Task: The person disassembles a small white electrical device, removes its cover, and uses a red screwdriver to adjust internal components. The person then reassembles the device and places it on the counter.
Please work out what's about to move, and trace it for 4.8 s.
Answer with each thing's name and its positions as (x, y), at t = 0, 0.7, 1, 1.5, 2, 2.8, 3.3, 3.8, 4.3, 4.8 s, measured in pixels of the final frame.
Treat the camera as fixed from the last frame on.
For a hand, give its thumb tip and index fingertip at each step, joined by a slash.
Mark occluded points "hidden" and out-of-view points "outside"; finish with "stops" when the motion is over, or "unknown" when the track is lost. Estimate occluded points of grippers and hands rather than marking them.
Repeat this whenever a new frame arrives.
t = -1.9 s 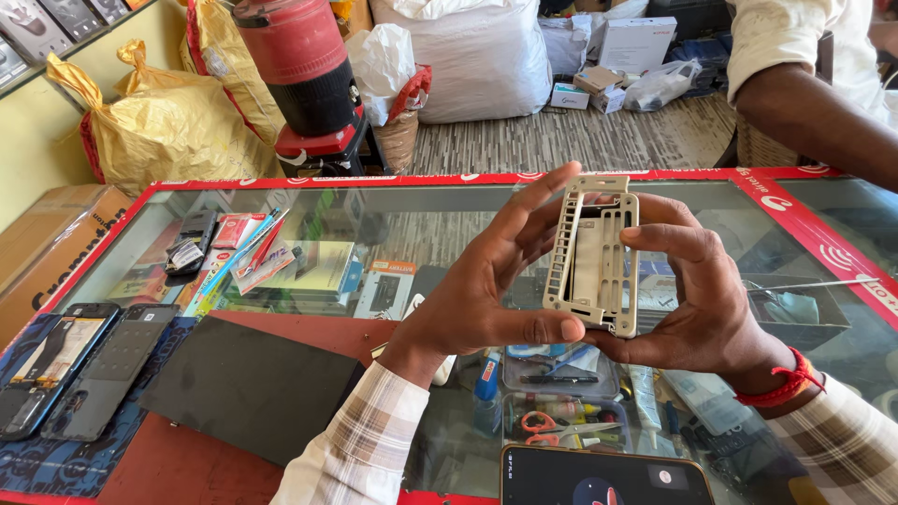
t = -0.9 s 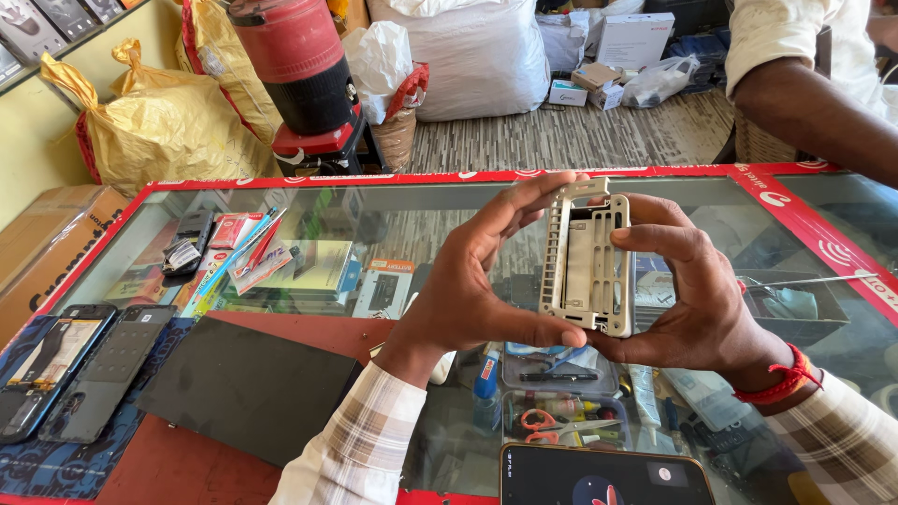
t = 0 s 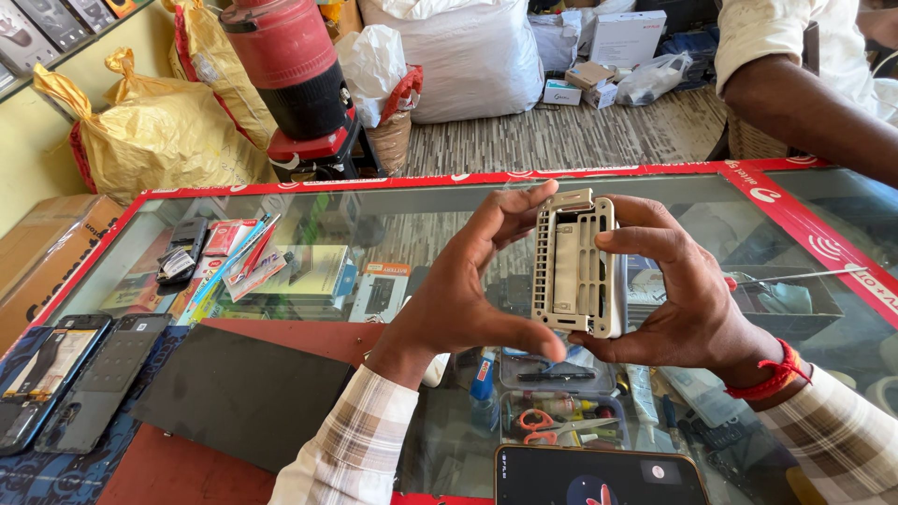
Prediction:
white metal power supply body: (575, 268) (574, 269) (576, 268) (575, 272) (570, 295) (583, 291) (598, 272) (615, 264) (606, 286) (584, 276)
sliding cover with slotted end: (603, 268) (602, 272) (602, 270) (609, 267) (600, 295) (612, 287) (636, 267) (685, 265) (673, 272) (629, 254)
U-shaped vented plastic end cap: (546, 262) (545, 266) (545, 266) (553, 265) (540, 299) (555, 289) (573, 270) (626, 198) (577, 206) (541, 240)
left hand: (561, 363)/(546, 195) (557, 337)/(553, 188) (558, 337)/(557, 189) (551, 289)/(558, 196) (556, 242)/(562, 228) (571, 236)/(571, 215) (556, 242)/(559, 186) (629, 346)/(576, 178) (555, 238)/(565, 179) (570, 269)/(548, 198)
right hand: (577, 337)/(609, 234) (579, 341)/(606, 240) (579, 335)/(610, 235) (583, 333)/(618, 231) (585, 360)/(602, 263) (592, 358)/(617, 256) (595, 348)/(651, 229) (645, 301)/(657, 184) (654, 276)/(598, 229) (611, 234)/(573, 243)

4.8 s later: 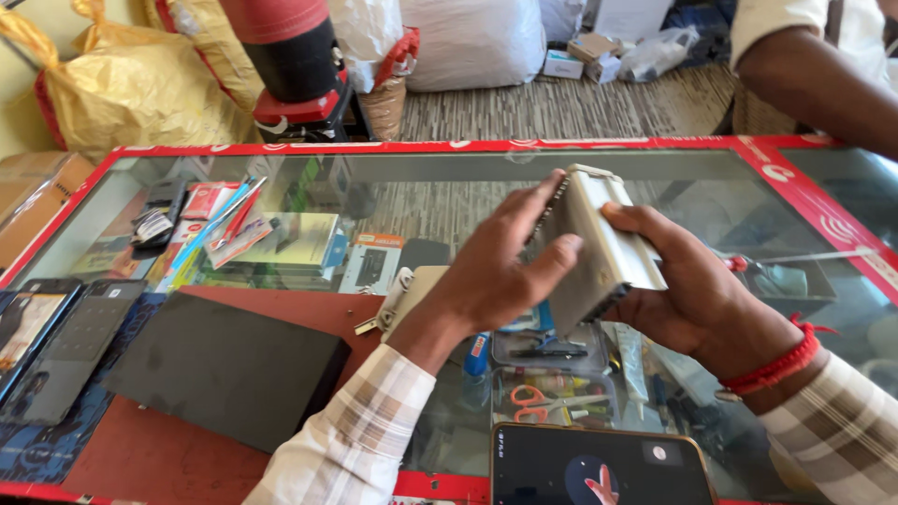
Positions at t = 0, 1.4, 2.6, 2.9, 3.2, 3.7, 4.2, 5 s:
white metal power supply body: (586, 252) (587, 247) (569, 254) (576, 270) (565, 257) (558, 248) (581, 231) (558, 225)
sliding cover with slotted end: (634, 231) (630, 234) (609, 235) (642, 198) (755, 146) (628, 219) (643, 203) (612, 231)
U-shaped vented plastic end cap: (544, 213) (522, 198) (520, 211) (541, 219) (527, 214) (518, 199) (531, 206) (523, 224)
left hand: (574, 245)/(553, 169) (596, 249)/(541, 196) (578, 252)/(557, 218) (592, 271)/(570, 224) (575, 251)/(570, 242) (535, 185)/(581, 238) (563, 214)/(570, 253) (565, 219)/(537, 264)
right hand: (617, 210)/(576, 218) (610, 224)/(604, 182) (619, 215)/(609, 186) (662, 196)/(654, 159) (790, 139)/(800, 105) (635, 261)/(638, 155) (666, 188)/(648, 152) (643, 184)/(583, 192)

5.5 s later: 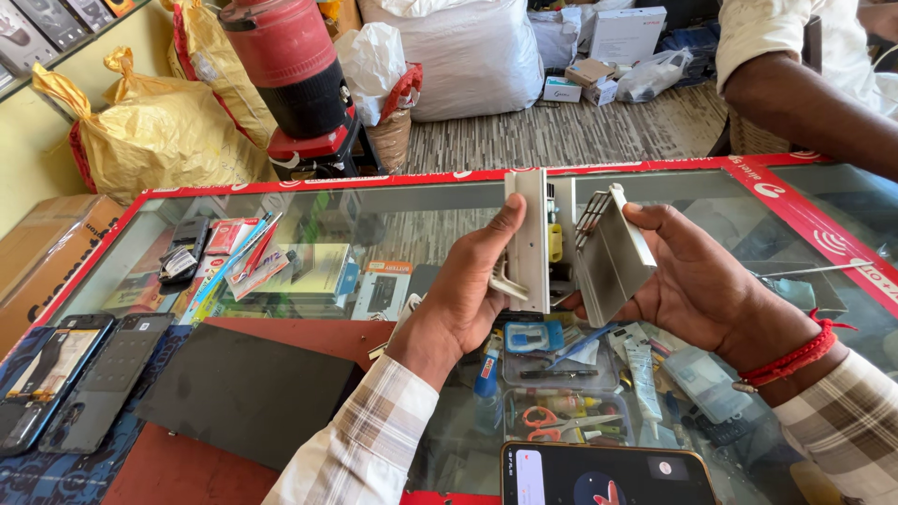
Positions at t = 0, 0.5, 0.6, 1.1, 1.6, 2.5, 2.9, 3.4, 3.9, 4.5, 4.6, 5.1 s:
white metal power supply body: (536, 241) (561, 257) (562, 257) (584, 243) (557, 245) (574, 251) (585, 258) (583, 259) stops
sliding cover with slotted end: (612, 257) (608, 260) (610, 261) (632, 260) (610, 279) (694, 215) (680, 223) (677, 226) (669, 230) stops
U-shaped vented plastic end cap: (504, 281) (524, 275) (523, 274) (516, 265) (513, 252) (531, 236) (546, 244) stops
left hand: (511, 203)/(549, 222) (547, 235)/(557, 259) (548, 233)/(559, 260) (536, 223)/(545, 257) (550, 227)/(563, 247) (594, 316)/(573, 222) (597, 333)/(585, 248) (592, 333)/(563, 266) (594, 327)/(543, 275) stops
right hand: (635, 209)/(576, 231) (626, 222)/(575, 235) (623, 220)/(575, 233) (628, 216)/(578, 237) (608, 233)/(564, 237) (723, 269)/(730, 149) (685, 299)/(716, 163) (672, 304)/(709, 162) (669, 309)/(701, 167) (666, 314)/(698, 170) stops

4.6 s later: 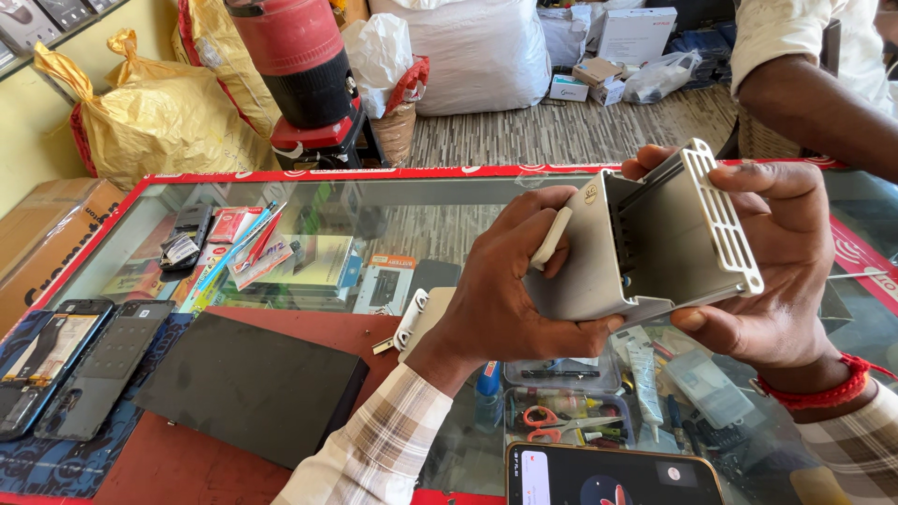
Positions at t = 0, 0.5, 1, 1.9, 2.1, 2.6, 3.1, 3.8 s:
sliding cover with slotted end: (685, 231) (683, 231) (680, 230) (666, 245) (664, 245) (648, 249) (653, 246) (653, 242)
left hand: (607, 326)/(550, 276) (608, 327)/(553, 278) (612, 329)/(591, 253) (621, 331)/(560, 276) (620, 328)/(567, 274) (608, 327)/(588, 240) (604, 330)/(580, 257) (608, 333)/(599, 229)
right hand: (682, 321)/(722, 172) (679, 320)/(720, 171) (677, 318)/(715, 170) (651, 328)/(687, 196) (658, 333)/(689, 210) (643, 336)/(662, 217) (649, 331)/(668, 212) (648, 324)/(665, 212)

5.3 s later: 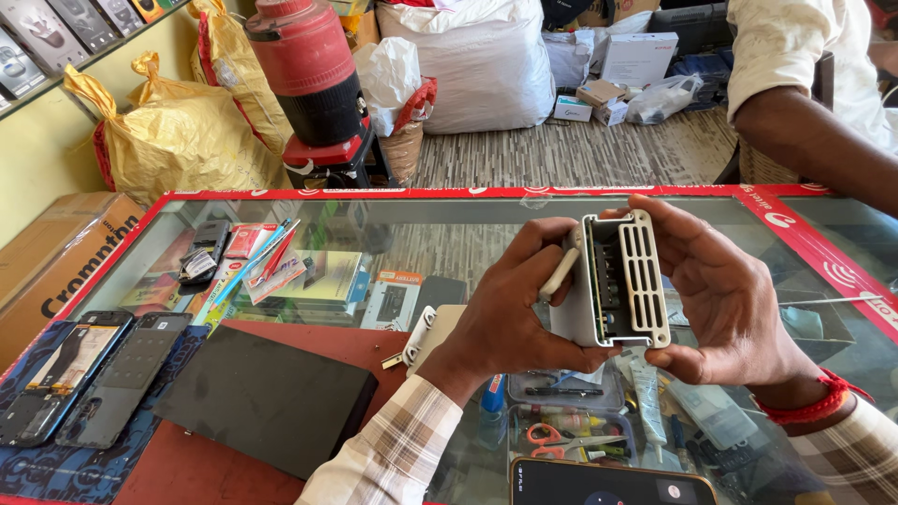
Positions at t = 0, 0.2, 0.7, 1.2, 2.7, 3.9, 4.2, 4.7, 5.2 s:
white metal power supply body: (596, 283) (596, 283) (598, 287) (602, 288) (595, 279) (589, 310) stops
sliding cover with slotted end: (644, 279) (645, 279) (650, 284) (656, 283) (643, 272) (627, 280) (628, 279) (627, 284) (623, 278)
U-shaped vented plastic end cap: (560, 274) (560, 273) (568, 275) (572, 274) (561, 266) (500, 205) (527, 181) (568, 225) (575, 267)
left hand: (608, 356)/(594, 258) (610, 357)/(593, 261) (610, 363)/(600, 259) (608, 369)/(609, 257) (610, 356)/(606, 256) (493, 193)/(524, 178) (516, 210)/(527, 189) (560, 265)/(570, 244) (584, 319)/(595, 294)
right hand: (653, 356)/(638, 199) (652, 358)/(640, 201) (657, 356)/(651, 210) (662, 355)/(658, 208) (654, 350)/(636, 200) (626, 333)/(613, 228) stops

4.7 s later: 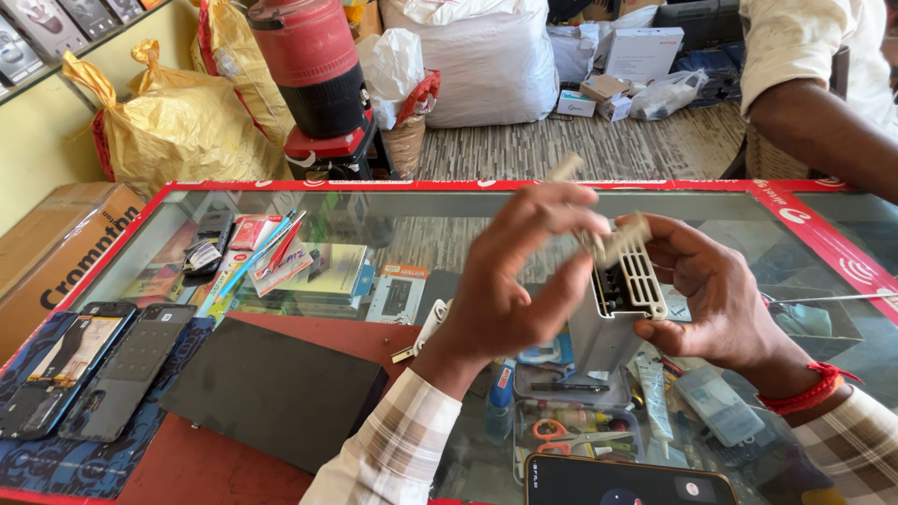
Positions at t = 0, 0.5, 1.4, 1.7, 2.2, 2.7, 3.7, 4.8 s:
U-shaped vented plastic end cap: (586, 217) (591, 261) (590, 269) (588, 268) (574, 247) (576, 257) (583, 274) (586, 277)
left hand: (577, 258)/(589, 237) (600, 313)/(611, 289) (617, 335)/(591, 232) (609, 316)/(581, 210) (569, 265)/(565, 187) (591, 289)/(568, 184) (605, 332)/(599, 222) (616, 334)/(599, 220)
right hand: (641, 327)/(627, 223) (640, 328)/(625, 221) (638, 330)/(624, 223) (636, 331)/(623, 223) (632, 329)/(616, 223) (627, 333)/(614, 224) (628, 333)/(614, 224) (673, 318)/(607, 227)

